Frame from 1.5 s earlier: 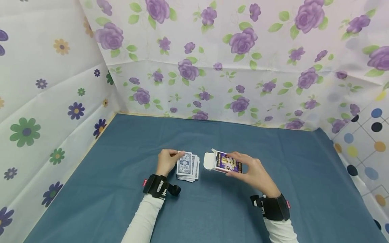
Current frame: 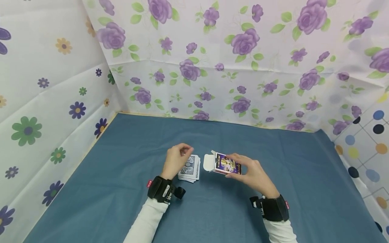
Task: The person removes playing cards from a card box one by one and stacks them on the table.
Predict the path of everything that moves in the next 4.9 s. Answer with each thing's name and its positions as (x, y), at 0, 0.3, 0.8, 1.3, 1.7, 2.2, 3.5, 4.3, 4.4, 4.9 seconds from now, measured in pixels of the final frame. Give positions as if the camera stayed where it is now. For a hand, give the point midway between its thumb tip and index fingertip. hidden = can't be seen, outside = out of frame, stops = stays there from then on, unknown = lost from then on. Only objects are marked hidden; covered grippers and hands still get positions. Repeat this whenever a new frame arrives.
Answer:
purple playing card box: (227, 165) (227, 165) (227, 165) (229, 164) (228, 164) (228, 165) (230, 164) (230, 164) (230, 164) (227, 174)
blue-backed playing card: hidden hidden hidden (207, 161) (197, 155) (186, 156) (188, 165) stops
left hand: (192, 150) (209, 165) (209, 169) (197, 162) (186, 155) (179, 149) (181, 156) (183, 156) (183, 156) (205, 159)

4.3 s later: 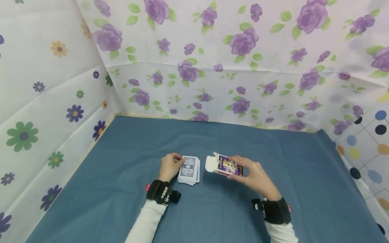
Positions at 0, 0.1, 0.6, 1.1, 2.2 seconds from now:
purple playing card box: (229, 166) (229, 167) (227, 177) (226, 184) hidden
left hand: (182, 158) (182, 158) (204, 162) (213, 173) unknown
right hand: (224, 166) (224, 166) (223, 173) (222, 181) unknown

